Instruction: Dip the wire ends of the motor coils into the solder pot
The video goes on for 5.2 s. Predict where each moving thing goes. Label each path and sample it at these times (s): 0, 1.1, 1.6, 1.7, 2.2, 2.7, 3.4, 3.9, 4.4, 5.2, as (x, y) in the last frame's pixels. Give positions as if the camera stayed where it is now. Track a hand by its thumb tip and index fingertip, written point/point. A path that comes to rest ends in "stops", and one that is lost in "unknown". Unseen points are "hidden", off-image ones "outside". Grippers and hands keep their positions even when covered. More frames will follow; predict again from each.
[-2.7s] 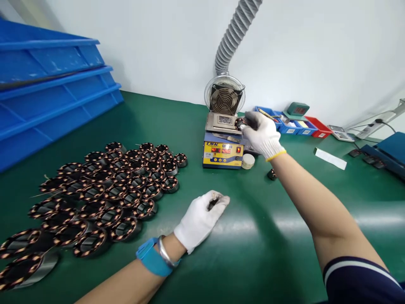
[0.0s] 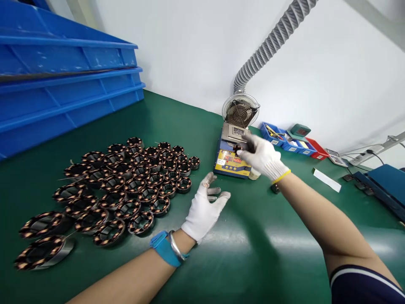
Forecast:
black motor coil with copper windings: (240, 149) (256, 117) (255, 126) (254, 126) (253, 126) (247, 128) (246, 128) (248, 128) (262, 152) (286, 194)
black motor coil with copper windings: (184, 185) (184, 185) (184, 185) (184, 185) (184, 185) (184, 185) (184, 185) (184, 185) (192, 190) (205, 198)
left hand: (227, 192)/(213, 174) (229, 198)/(220, 181) (229, 198)/(220, 181) (229, 198)/(221, 181) (229, 198)/(221, 182) (229, 198)/(221, 182) (229, 200)/(223, 182) (231, 203)/(228, 183) (206, 186)/(194, 179) (216, 198)/(211, 193)
right hand: (239, 152)/(240, 138) (253, 123)/(254, 114) (252, 127)/(254, 124) (253, 126)/(255, 124) (251, 130)/(252, 123) (245, 131)/(246, 124) stops

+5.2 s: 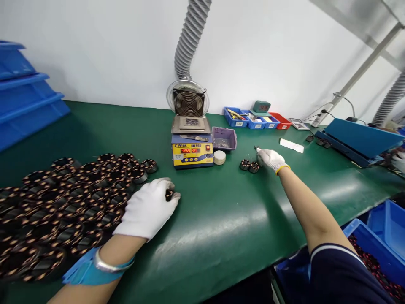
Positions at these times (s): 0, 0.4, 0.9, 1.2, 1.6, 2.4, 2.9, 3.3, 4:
black motor coil with copper windings: (170, 194) (172, 192) (177, 191) (177, 191) (174, 192) (182, 186) stops
left hand: (178, 191)/(173, 188) (181, 194)/(172, 190) (187, 192)/(169, 193) (188, 191)/(169, 193) (185, 194)/(177, 188) (177, 194)/(176, 197) (179, 184)/(173, 197) (175, 182)/(169, 194) (150, 178)/(152, 185)
right hand: (258, 150)/(258, 155) (187, 197)/(187, 181) (193, 190)/(187, 180) (195, 189)/(191, 187) (190, 191)/(185, 189) (184, 189)/(185, 173) (185, 186)/(186, 172) (184, 189)/(183, 174) (185, 186)/(186, 172)

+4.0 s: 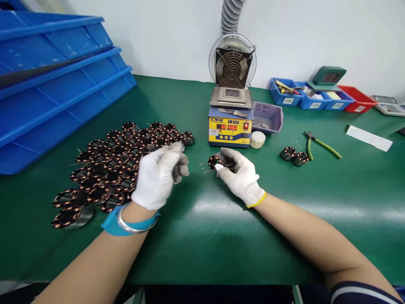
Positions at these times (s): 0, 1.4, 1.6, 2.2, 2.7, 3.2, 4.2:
black motor coil with copper windings: (216, 163) (239, 65) (239, 60) (230, 70) (232, 69) (196, 141) (239, 79)
left hand: (183, 150)/(186, 159) (223, 172)/(224, 168) (221, 167)/(221, 159) (216, 161)/(216, 151) (217, 163)/(217, 153) (206, 158)/(193, 140) (208, 162)/(190, 141)
right hand: (217, 166)/(220, 150) (238, 81)/(238, 69) (236, 72)/(237, 60) (229, 85)/(230, 63) (233, 82)/(233, 66) (196, 140)/(200, 124) (235, 84)/(239, 74)

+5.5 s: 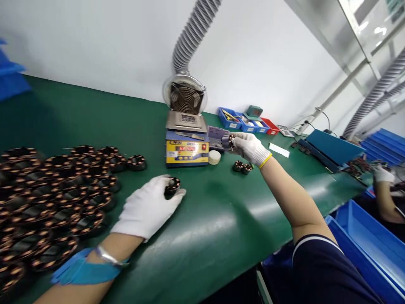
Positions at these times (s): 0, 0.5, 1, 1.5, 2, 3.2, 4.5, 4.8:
black motor coil with copper windings: (228, 142) (258, 177) (254, 171) stops
black motor coil with copper windings: (172, 187) (168, 187) (163, 191) (164, 190) (172, 192) (168, 191) stops
left hand: (181, 188)/(173, 181) (189, 187)/(159, 167) (177, 189)/(167, 179) (173, 193)/(169, 185) (166, 176)/(178, 184) (174, 195)/(167, 181) (181, 192)/(168, 183) (179, 191)/(167, 178)
right hand: (231, 140)/(225, 134) (262, 174)/(261, 174) (171, 212)/(172, 186) (179, 200)/(176, 182) (174, 196)/(173, 175) (180, 198)/(173, 182) (184, 184)/(181, 186) (183, 181)/(178, 178)

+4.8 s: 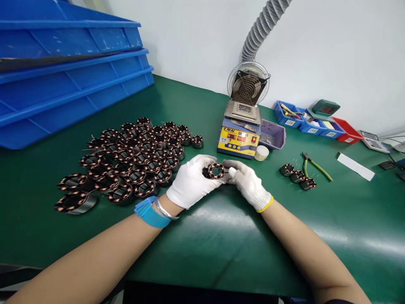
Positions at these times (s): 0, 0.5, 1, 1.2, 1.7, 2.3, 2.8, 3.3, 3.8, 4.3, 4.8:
black motor coil with copper windings: (215, 171) (224, 172) (224, 172) (224, 171) (224, 171) (237, 159) (258, 90) (251, 94) (235, 112) (217, 152) (259, 96)
left hand: (223, 176)/(216, 161) (224, 181)/(218, 182) (215, 161)/(211, 172) (209, 160)/(206, 169) (201, 156)/(201, 160) (216, 165)/(211, 174) (227, 176)/(220, 183) (227, 176)/(220, 183) (221, 162)/(219, 150) (215, 161)/(210, 141) (212, 158)/(202, 139)
right hand: (229, 168)/(225, 164) (225, 175)/(226, 159) (224, 176)/(225, 160) (224, 175)/(226, 160) (224, 176)/(226, 160) (238, 162)/(242, 146) (256, 102)/(256, 84) (252, 106)/(250, 93) (234, 117)/(241, 101) (215, 148)/(220, 150) (256, 99)/(261, 98)

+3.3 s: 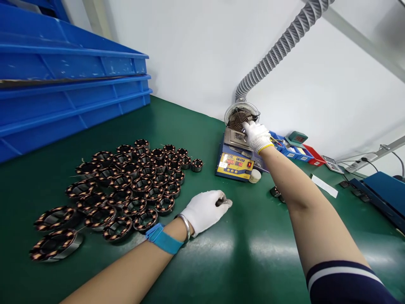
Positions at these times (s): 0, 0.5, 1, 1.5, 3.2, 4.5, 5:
black motor coil with copper windings: (247, 127) (237, 144) (222, 179) (253, 130) (286, 174) (306, 215) (306, 215)
black motor coil with copper windings: (197, 165) (197, 165) (197, 165) (197, 165) (213, 186) (218, 190) (217, 190)
left hand: (229, 201)/(222, 208) (225, 188)/(220, 175) (220, 187)/(213, 168) (213, 182)/(203, 164) (222, 188)/(214, 175) (224, 194)/(218, 183) (222, 197)/(220, 185)
right hand: (247, 136)/(245, 126) (236, 148)/(241, 135) (221, 175)/(223, 177) (251, 132)/(254, 131) (287, 170)/(284, 168) (227, 191)/(225, 187) (222, 198)/(226, 181)

